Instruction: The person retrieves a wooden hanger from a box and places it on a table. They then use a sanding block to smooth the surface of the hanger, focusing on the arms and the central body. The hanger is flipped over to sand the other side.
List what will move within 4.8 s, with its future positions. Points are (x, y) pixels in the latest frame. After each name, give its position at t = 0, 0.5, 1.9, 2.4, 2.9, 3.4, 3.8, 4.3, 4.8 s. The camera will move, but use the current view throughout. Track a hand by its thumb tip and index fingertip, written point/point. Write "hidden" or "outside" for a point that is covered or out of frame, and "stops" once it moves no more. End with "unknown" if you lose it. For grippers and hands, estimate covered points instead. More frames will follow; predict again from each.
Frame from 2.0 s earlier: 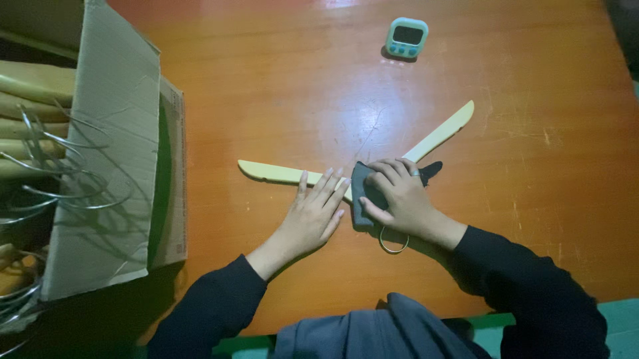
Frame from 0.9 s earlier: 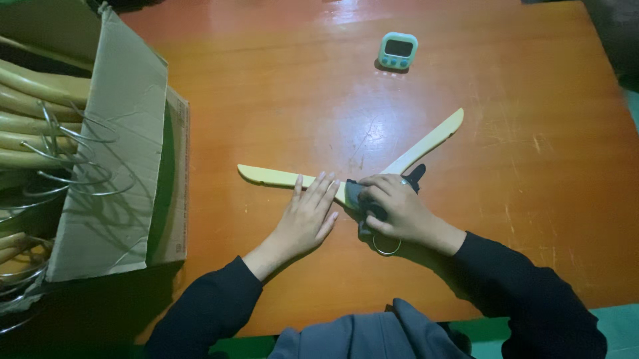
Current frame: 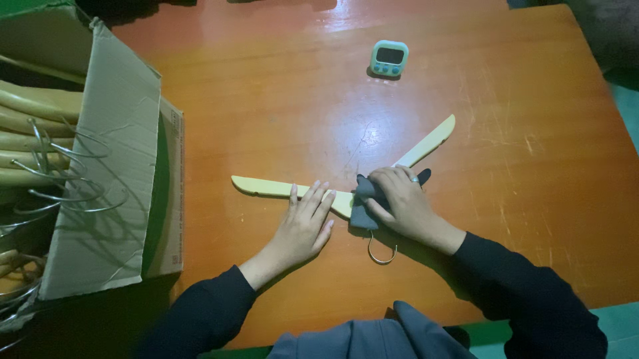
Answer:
light wooden hanger with metal hook: (347, 205) (349, 204) (345, 214) (342, 218) stops
folded dark gray sanding cloth: (371, 201) (380, 220) (388, 212) (384, 215) (380, 216) (369, 225) stops
left hand: (330, 223)/(331, 192) (330, 223)/(331, 191) (335, 221)/(337, 195) (344, 231)/(333, 193) (344, 253)/(335, 198) stops
right hand: (369, 201)/(373, 178) (375, 209)/(377, 191) (369, 231)/(359, 205) (363, 227)/(356, 207) (367, 228)/(357, 206) (362, 239)/(353, 207) (359, 240)/(350, 216) stops

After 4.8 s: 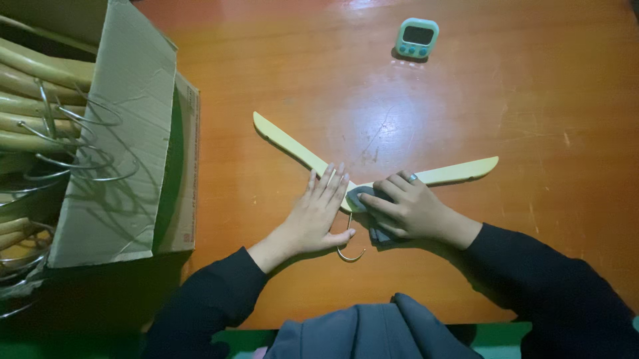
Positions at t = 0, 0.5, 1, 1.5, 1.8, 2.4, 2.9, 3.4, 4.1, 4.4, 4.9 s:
left hand: (352, 231)/(344, 174) (352, 230)/(344, 173) (351, 230)/(343, 175) (343, 232)/(342, 178) (347, 226)/(339, 175) (343, 226)/(341, 180) stops
right hand: (374, 219)/(361, 194) (376, 217)/(363, 193) (375, 214)/(363, 189) (376, 212)/(363, 186) (379, 208)/(373, 183) (387, 209)/(377, 182) (378, 205)/(374, 183) (378, 209)/(369, 186) (378, 207)/(370, 189) (376, 210)/(371, 190) (376, 206)/(370, 184)

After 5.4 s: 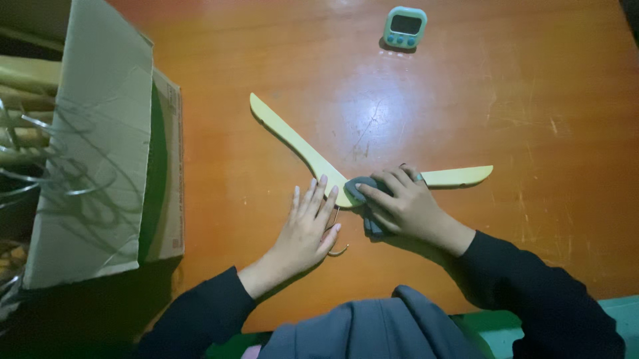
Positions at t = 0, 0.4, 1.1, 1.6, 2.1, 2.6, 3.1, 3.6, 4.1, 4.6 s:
light wooden hanger with metal hook: (342, 193) (338, 194) (338, 191) (336, 204) (338, 206) (336, 209) (336, 211) (338, 213) stops
folded dark gray sanding cloth: (374, 203) (371, 204) (370, 201) (366, 216) (367, 218) (365, 223) (367, 229) (378, 227) (378, 224) (373, 238)
right hand: (369, 209)/(363, 186) (366, 208)/(359, 184) (368, 211)/(359, 185) (362, 228)/(354, 197) (364, 225)/(355, 201) (360, 228)/(354, 205) (361, 231)/(359, 209) (368, 219)/(372, 202) (381, 203)/(385, 191) (379, 217)/(377, 207)

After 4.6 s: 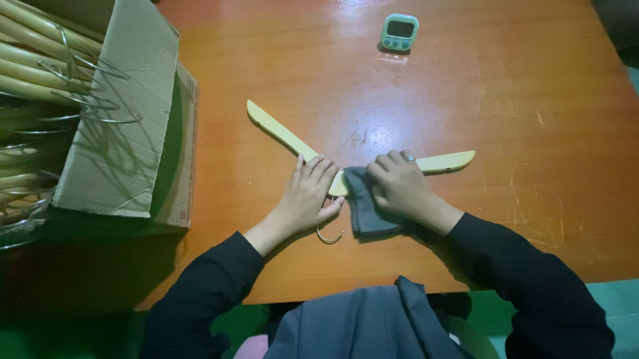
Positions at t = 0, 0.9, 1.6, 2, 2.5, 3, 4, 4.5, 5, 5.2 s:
light wooden hanger with metal hook: (338, 183) (339, 182) (340, 181) (338, 181) (339, 181) (338, 187) (338, 187) (350, 176) (348, 181) (344, 182)
folded dark gray sanding cloth: (372, 204) (372, 183) (372, 180) (369, 183) (371, 180) (398, 153) (397, 133) (383, 152) (387, 159) (369, 174)
left hand: (340, 200)/(335, 165) (342, 198)/(333, 164) (340, 199)/(334, 164) (340, 198)/(334, 163) (344, 195)/(337, 161) (371, 123)/(367, 94) (396, 47)/(392, 10) (365, 185)/(353, 141) (347, 194)/(342, 156) (348, 193)/(342, 158)
right hand: (378, 185)/(377, 174) (369, 191)/(367, 169) (367, 187)/(365, 165) (367, 189)/(364, 167) (369, 185)/(366, 164) (394, 155)/(397, 139) (395, 134)/(398, 119) (382, 159)/(381, 138) (382, 170)/(386, 145) (368, 183)/(365, 160)

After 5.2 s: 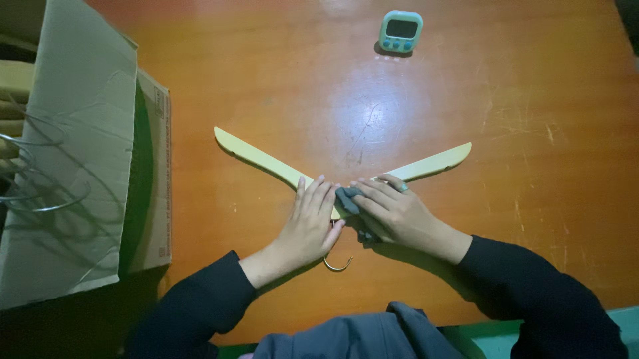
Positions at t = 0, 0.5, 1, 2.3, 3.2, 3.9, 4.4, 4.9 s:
folded dark gray sanding cloth: (364, 207) (369, 204) (365, 210) (375, 213) (377, 213) (410, 195) (379, 223) (374, 226)
left hand: (341, 224)/(334, 186) (340, 225)/(334, 189) (339, 228)/(332, 192) (342, 229)/(334, 192) (329, 231)/(332, 193) (327, 229)/(330, 192) (325, 234)/(333, 198) (341, 235)/(330, 196)
right hand: (364, 216)/(361, 192) (370, 213)/(366, 183) (368, 217)/(361, 191) (370, 218)/(372, 195) (364, 222)/(353, 194) (379, 201)/(381, 170) (369, 234)/(353, 204) (370, 236)/(351, 208)

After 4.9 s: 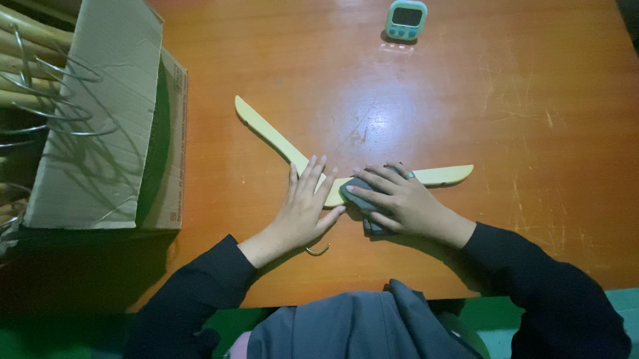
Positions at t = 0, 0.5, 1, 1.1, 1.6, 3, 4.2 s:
folded dark gray sanding cloth: (373, 200) (377, 201) (379, 199) (386, 196) (370, 201) (420, 202) (386, 209)
left hand: (342, 210)/(332, 172) (342, 211)/(334, 176) (341, 211)/(334, 176) (341, 211)/(334, 176) (339, 209)/(322, 165) (339, 208)/(303, 164) (337, 208)/(302, 163)
right hand: (370, 211)/(352, 182) (373, 208)/(356, 181) (379, 208)/(362, 178) (386, 205)/(371, 171) (366, 214)/(349, 180) (409, 210)/(390, 179) (374, 217)/(355, 184)

